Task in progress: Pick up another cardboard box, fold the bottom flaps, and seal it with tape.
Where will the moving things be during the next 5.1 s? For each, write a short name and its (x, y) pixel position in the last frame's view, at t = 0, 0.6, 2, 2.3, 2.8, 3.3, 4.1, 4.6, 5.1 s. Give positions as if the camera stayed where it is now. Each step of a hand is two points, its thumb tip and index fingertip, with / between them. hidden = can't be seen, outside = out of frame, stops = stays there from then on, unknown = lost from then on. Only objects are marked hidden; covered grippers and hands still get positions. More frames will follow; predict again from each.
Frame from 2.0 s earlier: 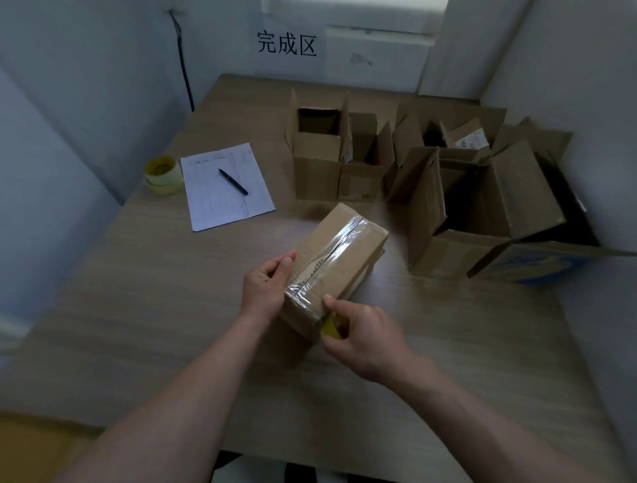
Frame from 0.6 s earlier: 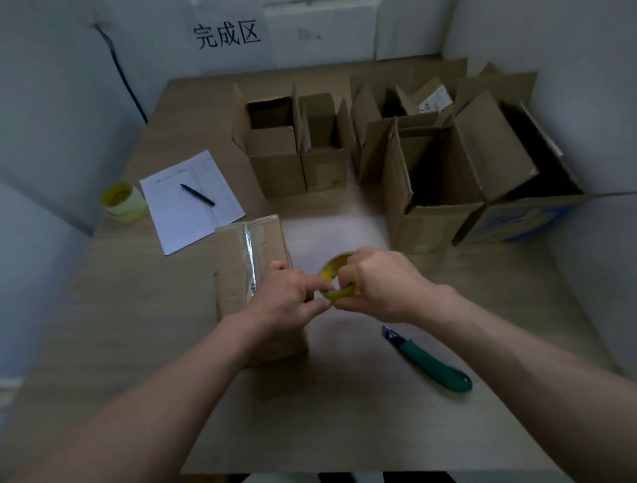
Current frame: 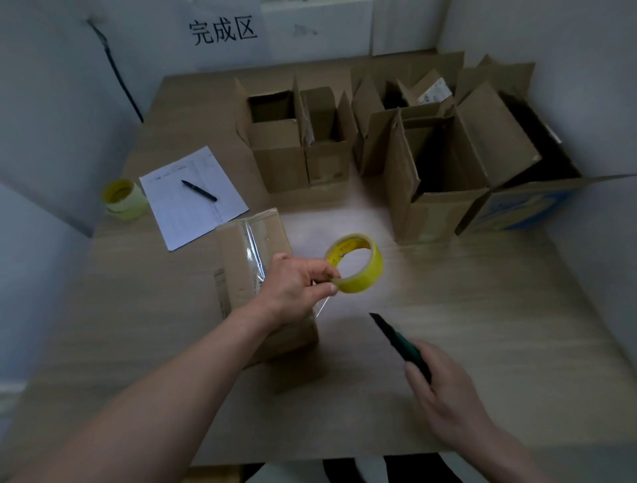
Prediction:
narrow taped cardboard box: (263, 284) (260, 288) (249, 280) (250, 288) (247, 288) (262, 286) (261, 276) (237, 283) (246, 287)
yellow tape roll: (353, 263) (354, 262) hidden hidden (353, 279) (363, 262) (342, 269) (325, 361) (306, 284)
green utility knife: (403, 348) (351, 345) (422, 359) stops
left hand: (337, 282)/(340, 273) (339, 281)/(341, 275) (318, 268)/(310, 262) (311, 301)/(299, 263) (300, 320)/(309, 276) (263, 336)/(248, 283) (275, 309)/(293, 257) (295, 347)/(296, 364) (221, 327)/(221, 355)
right hand: (407, 366)/(401, 347) (359, 356)/(355, 342) (332, 284)/(341, 286) (359, 264)/(365, 273) (342, 261)/(346, 272) (357, 241)/(358, 251) (334, 273)/(338, 283) (307, 370)/(288, 351) (287, 295)/(266, 262)

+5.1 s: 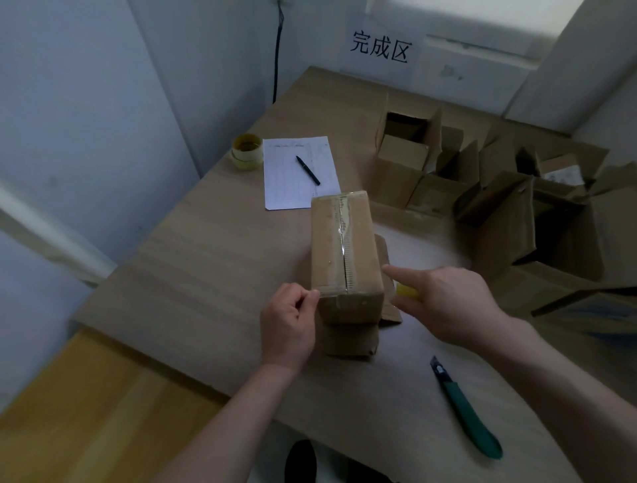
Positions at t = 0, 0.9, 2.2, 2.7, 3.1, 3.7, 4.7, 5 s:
narrow taped cardboard box: (347, 268) (356, 259) (366, 273) (360, 278) (361, 279) (360, 279) (360, 271) (362, 270)
yellow tape roll: (406, 290) (418, 277) (434, 313) (438, 308) (441, 304) (443, 304) hidden hidden
green utility knife: (467, 411) (467, 411) (467, 411) (467, 411) (439, 384) (428, 372) (469, 404) (469, 404)
left hand: (312, 291)/(305, 313) (385, 299)/(390, 257) (410, 318)/(427, 289) (412, 311)/(422, 303) (415, 310)/(423, 304) (416, 313)/(424, 308) (413, 276)/(411, 272) (415, 298)/(411, 278)
right hand: (386, 291)/(377, 256) (390, 299)/(384, 277) (433, 328)/(433, 324) (465, 371)/(489, 355) (441, 406)/(436, 385) (427, 387)/(434, 365) (402, 318)/(395, 320) (418, 307)/(423, 312)

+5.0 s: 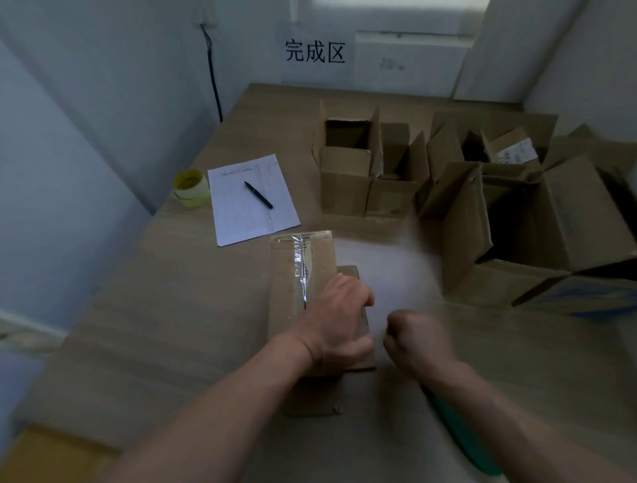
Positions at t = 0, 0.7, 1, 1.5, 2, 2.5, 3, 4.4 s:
narrow taped cardboard box: (311, 306) (292, 310) (283, 317) (287, 327) (292, 324) (294, 322) (296, 321) (290, 304)
yellow tape roll: hidden (382, 295) (320, 274) (321, 282) (378, 297) (394, 353) (412, 409) hidden
left hand: (371, 329)/(365, 304) (351, 337)/(345, 332) (364, 391)/(359, 377) (292, 342)/(280, 308) (292, 339)/(283, 307) (294, 336)/(285, 305) (297, 338)/(285, 305) (279, 321)/(284, 303)
right hand: (385, 329)/(391, 334) (382, 294)/(380, 301) (307, 291)/(308, 289) (306, 293)/(321, 304) (376, 289)/(381, 306) (390, 364)/(409, 372) (360, 444)/(370, 410) (299, 323)/(296, 311)

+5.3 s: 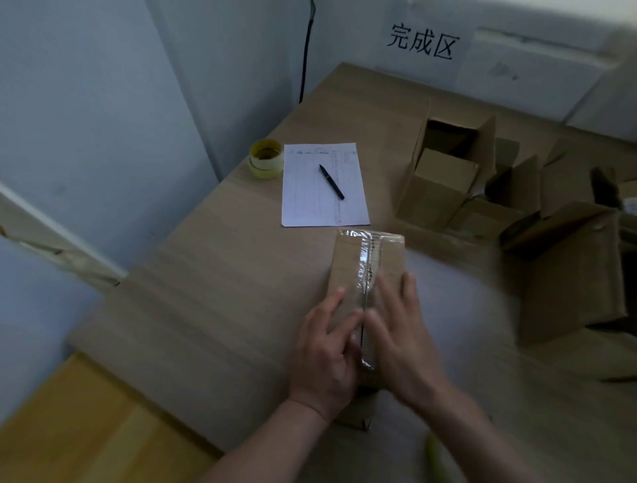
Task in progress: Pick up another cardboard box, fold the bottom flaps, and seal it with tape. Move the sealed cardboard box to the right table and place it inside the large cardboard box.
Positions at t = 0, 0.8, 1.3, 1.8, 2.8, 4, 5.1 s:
narrow taped cardboard box: (366, 311) (427, 304) (425, 332) (472, 302) (559, 269) hidden hidden
left hand: (353, 328)/(360, 309) (340, 317)/(358, 292) (414, 359)/(377, 281) (427, 273)/(427, 280) (483, 245)/(474, 278) outside unknown
right hand: (366, 313)/(375, 268) (536, 293)/(459, 296) (452, 335)/(446, 330) (529, 306)/(528, 286) (566, 269)/(559, 258) outside unknown

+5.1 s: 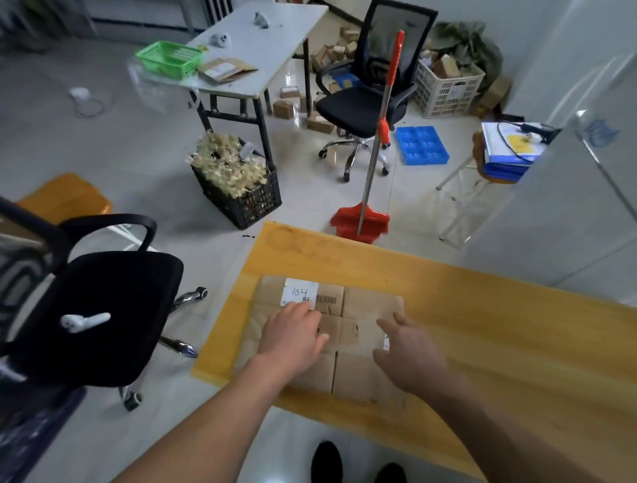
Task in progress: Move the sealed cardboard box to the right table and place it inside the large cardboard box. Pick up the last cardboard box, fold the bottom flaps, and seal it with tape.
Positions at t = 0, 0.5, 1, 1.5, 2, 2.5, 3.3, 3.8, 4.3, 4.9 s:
cardboard box with white label: (326, 339) (323, 337) (331, 326) (360, 278) (381, 301) (367, 305) (357, 320) (353, 323) (352, 324) (372, 331)
left hand: (328, 330)/(318, 314) (312, 392)/(313, 321) (314, 379)/(311, 333) (313, 247)/(297, 235) (357, 243)/(348, 241) (365, 249)/(355, 241) (343, 261)/(354, 264) (327, 282)/(345, 291) (329, 280)/(339, 285) (351, 308)/(338, 274)
right hand: (378, 348)/(378, 320) (361, 393)/(365, 347) (378, 380)/(377, 351) (440, 266)/(433, 280) (441, 318)/(442, 325) (424, 332)/(418, 323) (389, 338)/(400, 320) (413, 338)/(420, 315) (370, 343)/(403, 322) (424, 338)/(434, 319)

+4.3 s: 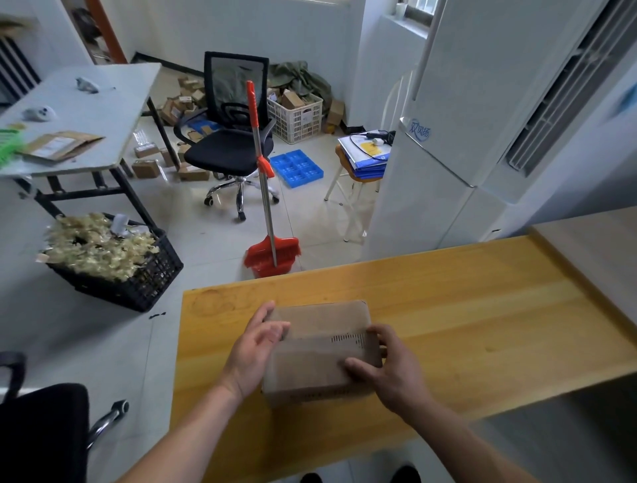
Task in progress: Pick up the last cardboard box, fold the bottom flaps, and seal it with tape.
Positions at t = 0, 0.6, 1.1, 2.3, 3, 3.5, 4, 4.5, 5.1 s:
cardboard box with white label: (320, 354) (338, 350) (589, 341) outside outside outside outside outside outside
left hand: (283, 323)/(293, 323) (311, 339)/(285, 313) (551, 309)/(530, 279) outside outside outside outside outside outside
right hand: (343, 361)/(361, 329) (381, 333)/(380, 313) outside outside outside outside outside outside outside

